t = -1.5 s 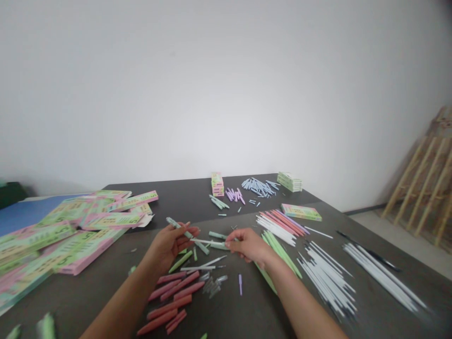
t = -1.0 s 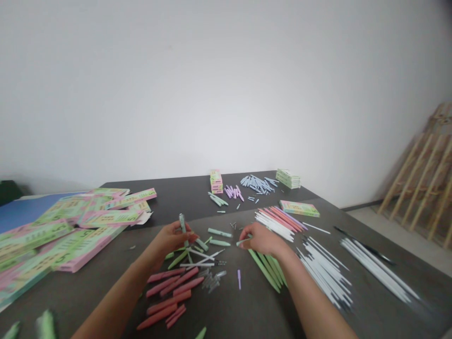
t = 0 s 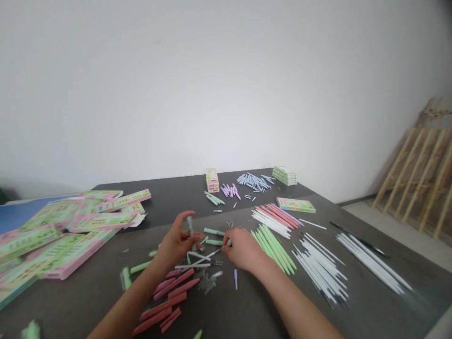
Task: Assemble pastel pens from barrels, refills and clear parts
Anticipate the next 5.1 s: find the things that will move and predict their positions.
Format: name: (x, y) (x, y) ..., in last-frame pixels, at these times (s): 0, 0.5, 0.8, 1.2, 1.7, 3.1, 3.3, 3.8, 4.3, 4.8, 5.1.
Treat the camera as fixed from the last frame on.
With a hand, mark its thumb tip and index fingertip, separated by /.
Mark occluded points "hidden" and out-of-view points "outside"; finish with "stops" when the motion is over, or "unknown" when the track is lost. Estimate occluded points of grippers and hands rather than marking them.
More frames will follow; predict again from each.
teal upper pen barrel with clip: (191, 226) (187, 228) (179, 221) (166, 224) (159, 226) hidden hidden hidden hidden hidden hidden
teal lower pen barrel: (229, 242) (226, 246) (227, 243) (225, 232) (207, 223) hidden hidden hidden hidden hidden hidden
bunch of teal pen barrels: (213, 200) (213, 200) (213, 200) (213, 200) (213, 200) (202, 205) (201, 206) (189, 227) (192, 232) stops
left hand: (204, 237)/(194, 217) (199, 235)/(190, 219) (195, 228)/(180, 211) (171, 220)/(170, 211) (164, 226)/(162, 226) (164, 234)/(169, 238) stops
right hand: (225, 249)/(224, 249) (222, 253)/(221, 253) (224, 252)/(221, 249) (223, 231)/(219, 233) (207, 225)/(204, 225) (208, 205)/(211, 201) (205, 209)/(208, 205) (195, 231)/(198, 223) (212, 213)/(212, 212) (214, 212)/(215, 208) (205, 206)/(207, 201)

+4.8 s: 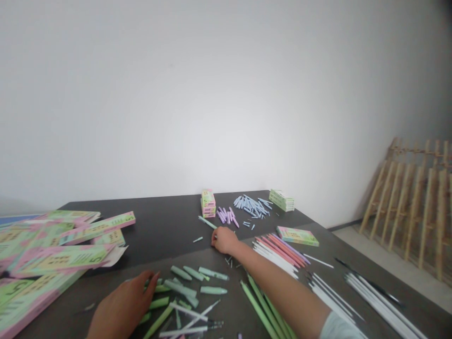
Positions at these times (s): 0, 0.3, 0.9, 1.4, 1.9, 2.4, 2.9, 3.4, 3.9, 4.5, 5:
assembled teal pen: (209, 223) (209, 223) (209, 223) (209, 223) (209, 223) (211, 225) (214, 230) (213, 307) (220, 301) (233, 300) (232, 327)
small teal pen plunger: (198, 239) (198, 239) (195, 221) (196, 236) (197, 253) (195, 266) stops
left hand: (155, 278)/(155, 283) (155, 279)/(155, 282) (154, 276)/(154, 283) (150, 276)/(151, 286) (150, 278)/(153, 282) (149, 276)/(152, 277) (166, 253)/(168, 249) (173, 269)/(170, 260) (177, 272)/(175, 268) (194, 267)/(183, 251) (190, 266)/(172, 252)
right hand: (211, 243)/(213, 238) (202, 235)/(203, 229) (195, 235)/(197, 229) (190, 224)/(193, 219) (188, 263)/(190, 258) (215, 229)/(218, 224) (216, 234)/(216, 242) (221, 296)/(221, 327) (226, 301)/(227, 320) (238, 282)/(233, 301) (226, 323)/outside

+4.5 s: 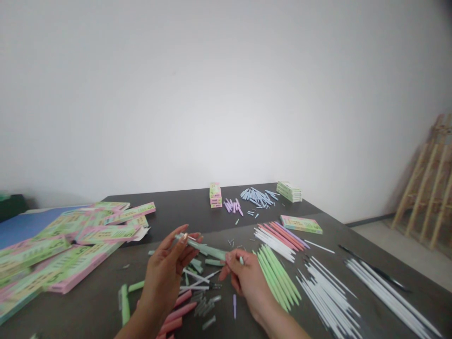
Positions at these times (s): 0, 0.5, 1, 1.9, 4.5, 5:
assembled teal pen: (206, 250) (203, 263) (210, 262) (203, 256) hidden hidden
small teal pen plunger: (237, 221) (237, 221) (237, 221) (237, 221) hidden (221, 251)
left hand: (191, 237)/(185, 227) (189, 237)/(178, 227) (189, 238)/(180, 235) (193, 233)/(184, 224) unknown
right hand: (226, 250)/(224, 265) (213, 275)/(212, 291) (214, 275)/(214, 289) (214, 272)/(213, 290) (231, 220)/(232, 217) (225, 252)/(220, 249)

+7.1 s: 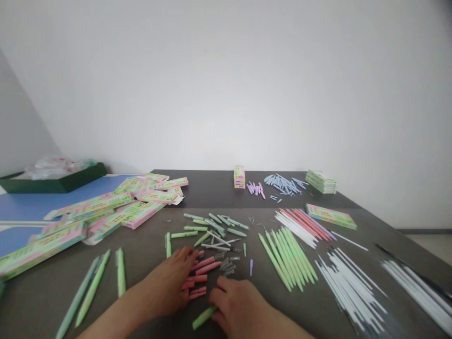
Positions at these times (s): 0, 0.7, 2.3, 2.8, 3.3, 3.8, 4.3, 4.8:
bunch of pink pen barrels: (200, 271) (193, 276) hidden (195, 194) (209, 190) (209, 191) (205, 197) (206, 198)
bunch of small pink pen plungers: (197, 293) (197, 302) hidden (226, 208) (213, 194) (213, 200) stops
light green pen barrel with clip: (204, 317) (236, 278) hidden hidden hidden hidden hidden hidden
left hand: (188, 290)/(205, 260) (180, 298)/(190, 265) unknown
right hand: (211, 319)/(212, 306) (198, 314)/(198, 285) unknown

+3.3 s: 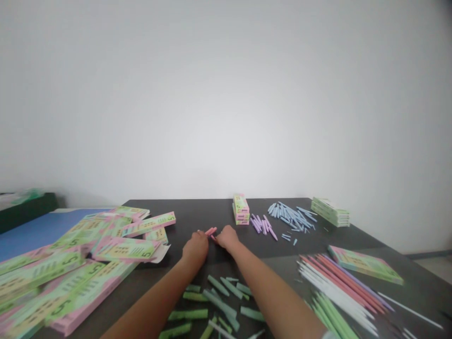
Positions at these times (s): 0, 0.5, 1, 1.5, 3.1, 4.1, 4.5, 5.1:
bunch of pink pen barrels: (208, 233) (209, 235) (203, 245) stops
bunch of small pink pen plungers: (214, 238) (214, 248) stops
teal lower pen barrel: hidden hidden hidden hidden (266, 286) outside outside outside
left hand: (207, 246)/(204, 238) (208, 251)/(206, 243) (200, 253)/(201, 244) (201, 257)/(200, 249) outside outside outside outside
right hand: (216, 237)/(220, 234) (216, 240)/(219, 237) (227, 244)/(228, 242) (274, 298)/(266, 299) (252, 261)/(247, 263) outside outside outside

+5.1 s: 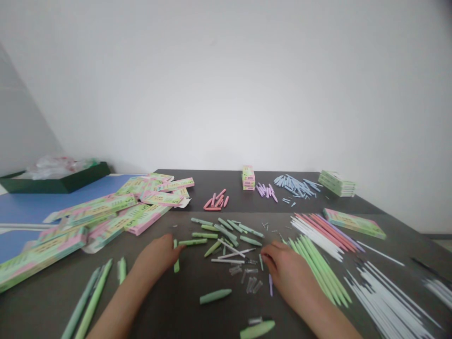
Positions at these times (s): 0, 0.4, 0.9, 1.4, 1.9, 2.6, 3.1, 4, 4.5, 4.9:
light green pen barrel with clip: (176, 256) (173, 255) (174, 240) (203, 232) (203, 258) (204, 264) (205, 269) (202, 265) (203, 268) (200, 273)
left hand: (180, 244)/(174, 250) (173, 250)/(173, 241) (180, 236)/(179, 230) (208, 233)/(205, 230) (201, 260)/(210, 257) (204, 266)/(205, 263) (202, 268)/(206, 255) (197, 268)/(208, 263) (203, 269)/(207, 266) (202, 248)/(211, 237)
right hand: (268, 255)/(261, 261) (267, 256)/(261, 262) (266, 255)/(262, 261) (269, 253)/(264, 258) (272, 265)/(263, 267) (265, 291)/(258, 290) (268, 266)/(260, 265) (263, 253)/(259, 257) (275, 242)/(266, 246) (278, 242)/(269, 240)

